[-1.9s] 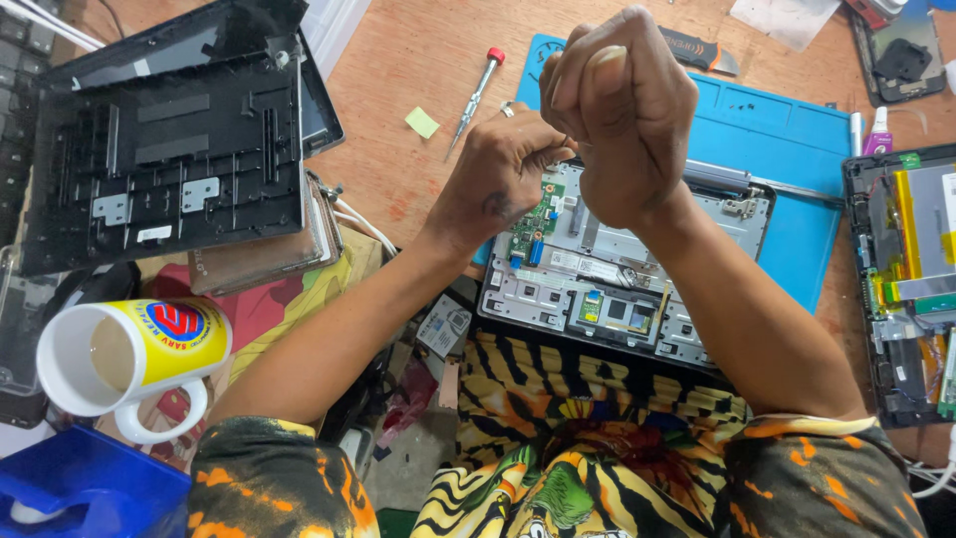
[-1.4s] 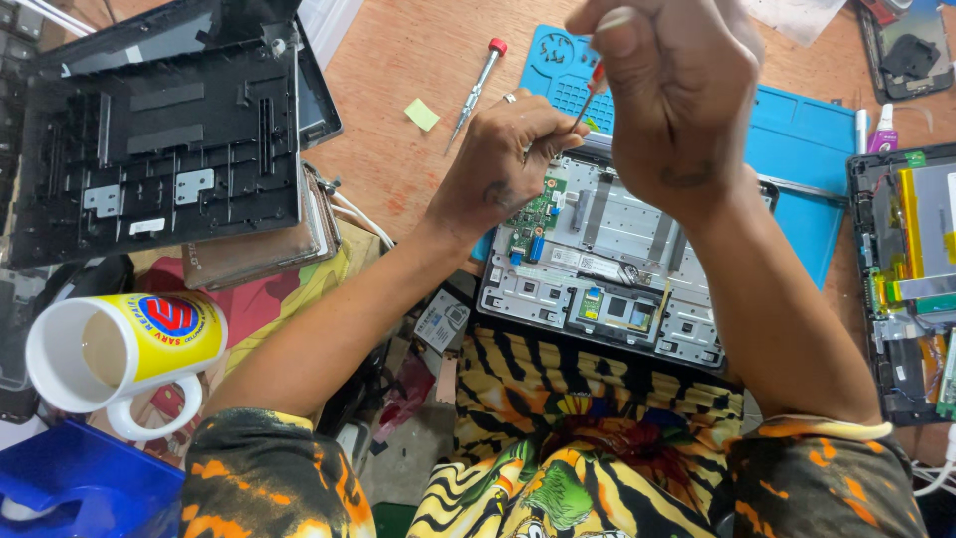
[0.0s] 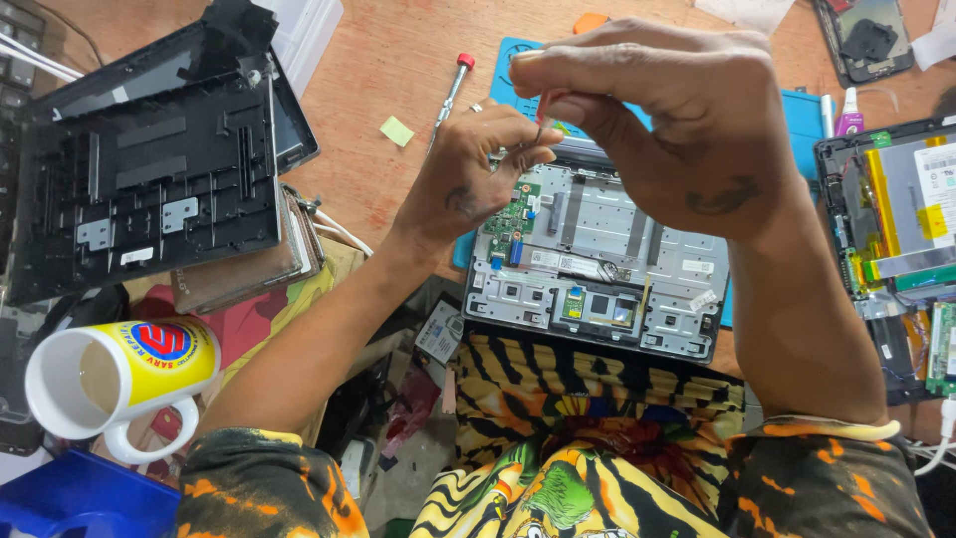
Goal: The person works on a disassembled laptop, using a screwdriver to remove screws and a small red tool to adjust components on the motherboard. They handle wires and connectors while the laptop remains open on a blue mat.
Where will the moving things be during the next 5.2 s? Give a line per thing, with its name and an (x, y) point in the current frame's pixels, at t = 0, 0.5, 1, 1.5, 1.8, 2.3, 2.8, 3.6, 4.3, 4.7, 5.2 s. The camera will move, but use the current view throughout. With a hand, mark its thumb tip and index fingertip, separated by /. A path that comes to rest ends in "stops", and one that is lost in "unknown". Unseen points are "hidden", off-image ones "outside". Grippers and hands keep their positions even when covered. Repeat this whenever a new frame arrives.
red-handled long screwdriver: (544, 105) (536, 97) (541, 98) (548, 100) (542, 96) (533, 96) (547, 87) (534, 97) (558, 52) (567, 47) (684, 21)
left hand: (551, 154)/(553, 138) (550, 155)/(535, 147) (543, 150)/(544, 133) (543, 148)/(540, 136) (544, 147)/(532, 136) (537, 141)/(541, 130) (552, 148)/(521, 139) (548, 151)/(521, 143) (521, 158)/(526, 148) (535, 160)/(528, 151) (572, 78)/(573, 75)
right hand: (572, 106)/(543, 79) (537, 101)/(517, 62) (545, 106)/(530, 72) (544, 107)/(536, 70) (533, 117)/(528, 75) (523, 106)/(530, 69) (520, 111)/(535, 52) (523, 124)/(519, 83) (550, 86)/(552, 76) (555, 74)/(559, 71) (735, 49)/(735, 41)

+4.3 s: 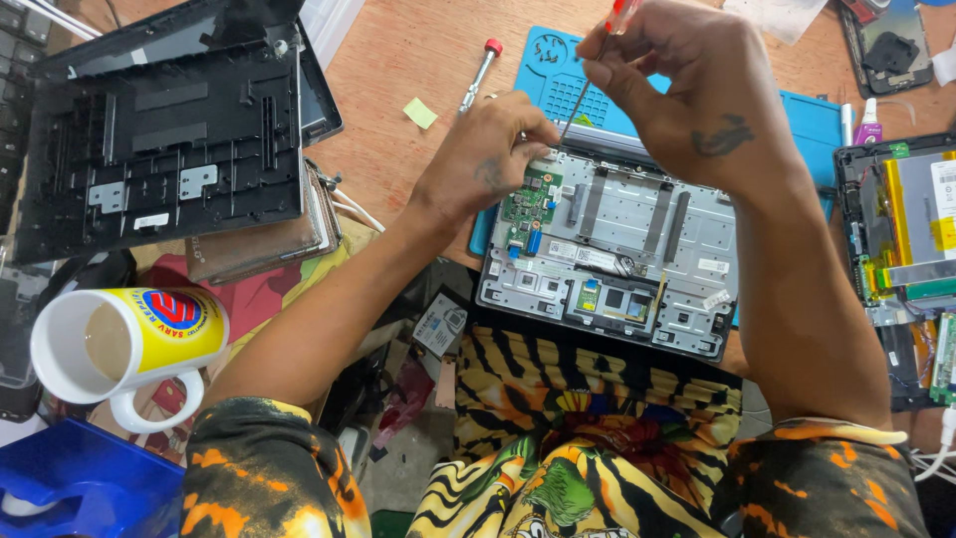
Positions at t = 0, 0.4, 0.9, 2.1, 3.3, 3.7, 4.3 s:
red-handled long screwdriver: (606, 36) (619, 30) (738, 13) (934, 162) (872, 168) (844, 173) (906, 160)
left hand: (551, 146)/(557, 136) (565, 148)/(559, 138) (604, 71)/(606, 67) (610, 153)/(617, 146) (588, 153)/(596, 150) (617, 160)/(624, 164) (756, 193)/(753, 192)
right hand: (596, 70)/(597, 60) (604, 58)/(607, 55) (787, 44)/(787, 36) (873, 176)/(894, 185) (810, 168)/(841, 189) (795, 177)/(824, 192) outside

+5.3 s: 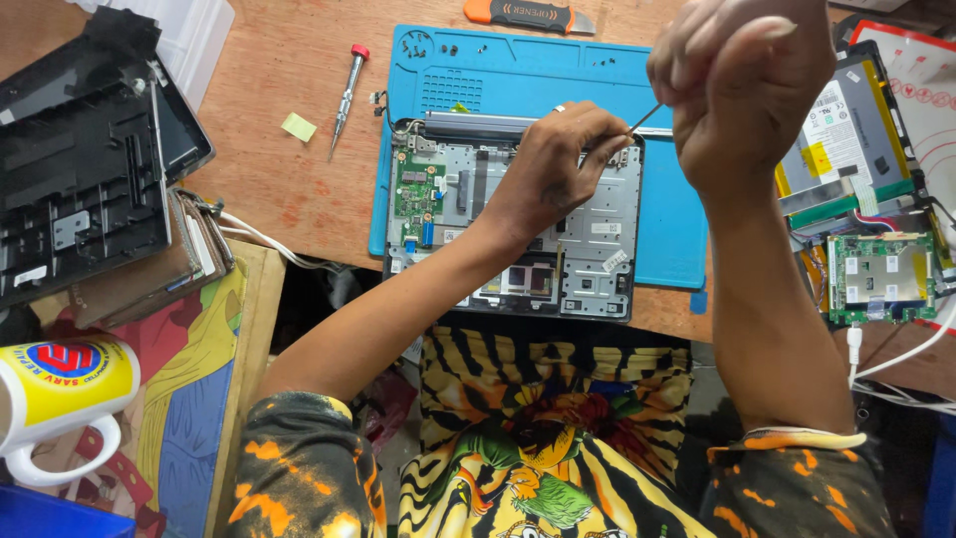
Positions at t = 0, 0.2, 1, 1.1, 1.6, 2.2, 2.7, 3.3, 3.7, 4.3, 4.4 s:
red-handled long screwdriver: (669, 94) (705, 71) (698, 87) (694, 84) (694, 84) (674, 89) (677, 87) (690, 66) (686, 57) stops
left hand: (626, 139)/(623, 136) (627, 139)/(623, 139) (635, 144)/(629, 139) (634, 143)/(638, 130) (627, 142)/(627, 136) (636, 136)/(621, 131) (643, 139)/(617, 138) (679, 83)/(696, 14) (766, 46)/(692, 20) (751, 64)/(687, 31) (746, 47)/(675, 29)
right hand: (754, 30)/(711, 51) (690, 55)/(713, 29) (694, 82)/(728, 32) (702, 79)/(726, 26) (679, 97)/(728, 27) (635, 107)/(667, 103) (649, 106)/(666, 106) (655, 106)/(669, 102) (659, 106)/(664, 98) (651, 107)/(675, 97) (652, 97)/(677, 94)

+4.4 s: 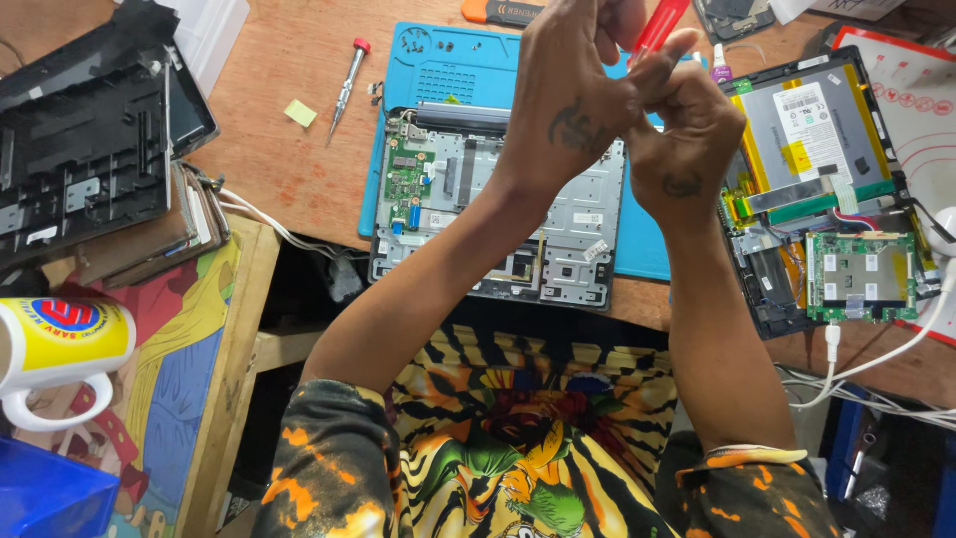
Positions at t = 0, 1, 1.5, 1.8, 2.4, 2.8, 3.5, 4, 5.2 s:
red-handled long screwdriver: (641, 54) (646, 51) (633, 75) (634, 66) (647, 51) (638, 53) (635, 68) (637, 70) (644, 53)
left hand: (691, 39)/(629, 22) (661, 63)/(675, 13) (693, 83)/(683, 7) (657, 80)/(665, 24) (654, 60)/(654, 6) (666, 61)/outside (674, 67)/outside (694, 66)/(655, 16) (690, 50)/outside
right hand: (617, 89)/(639, 86) (621, 102)/(634, 93) (620, 101)/(632, 104) (609, 109)/(617, 105) (618, 101)/(621, 97) (622, 97)/(618, 94) (619, 105)/(628, 98) (621, 111)/(623, 114) (630, 114)/(609, 95)

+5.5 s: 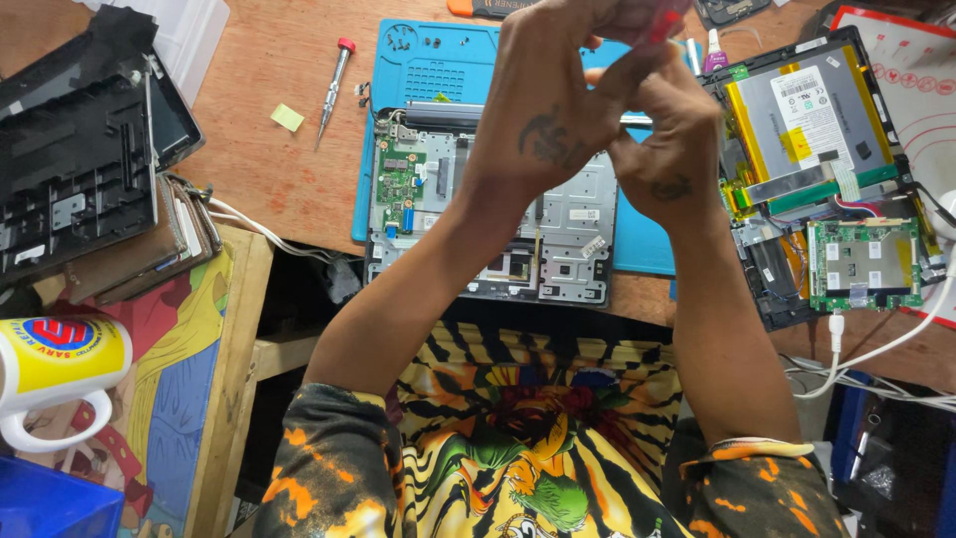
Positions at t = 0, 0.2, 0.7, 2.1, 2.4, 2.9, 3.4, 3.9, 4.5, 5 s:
red-handled long screwdriver: (648, 45) (650, 56) (630, 62) (690, 79) (687, 81) (692, 80) (694, 81) stops
left hand: (668, 54)/(654, 5) (688, 64)/(656, 11) (669, 73)/(637, 23) (580, 121)/(586, 108) (583, 124)/(585, 115) (585, 135)/(579, 115) (582, 141)/(574, 113) (568, 133)/(555, 115) (522, 102)/(521, 96) (561, 133)/(555, 130)
right hand: (615, 115)/(612, 99) (616, 103)/(624, 99) (621, 112)/(617, 114) (643, 109)/(650, 109) (638, 108)/(648, 109) (641, 112)/(653, 112) (642, 111)/(655, 113) (645, 106)/(658, 108) (650, 110)/(661, 111) (641, 113)/(656, 114)

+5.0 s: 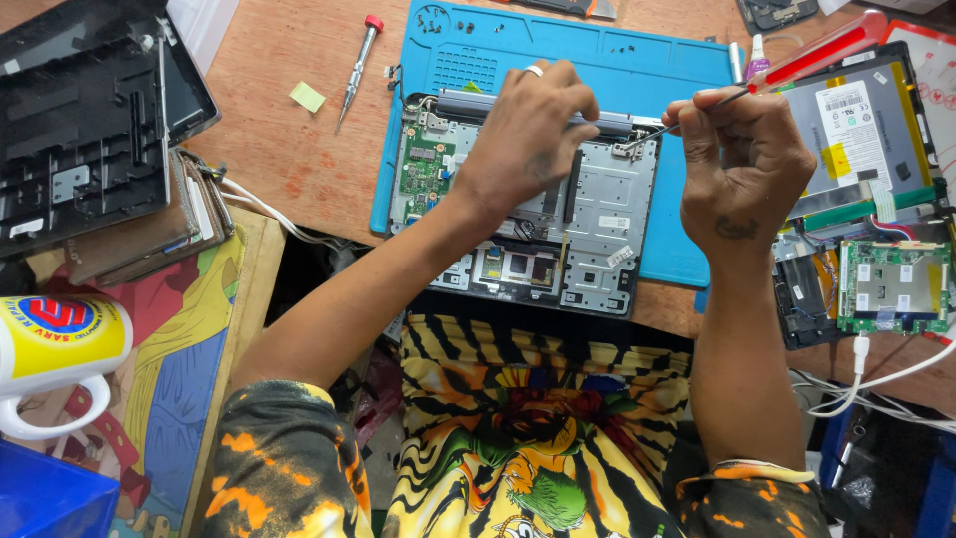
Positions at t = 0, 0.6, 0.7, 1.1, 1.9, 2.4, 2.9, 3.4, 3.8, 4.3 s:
red-handled long screwdriver: (754, 85) (742, 86) (740, 88) (724, 89) (719, 85) (727, 82) stops
left hand: (594, 126)/(587, 122) (622, 146)/(617, 141) (624, 131)/(620, 130) (726, 96)/(757, 24) (758, 99)/(777, 32) (772, 105)/(750, 52) (742, 89)/(771, 27) (779, 91)/(765, 42) (758, 91)/(772, 22) (771, 91)/(765, 28)
right hand: (686, 112)/(702, 113) (675, 111)/(692, 112) (671, 112)/(690, 112) (675, 119)/(687, 118) (675, 127)/(671, 115) (673, 127)/(668, 114) (681, 125)/(678, 129) (676, 136)/(670, 116) (671, 126)/(669, 114) (664, 131)/(660, 114)

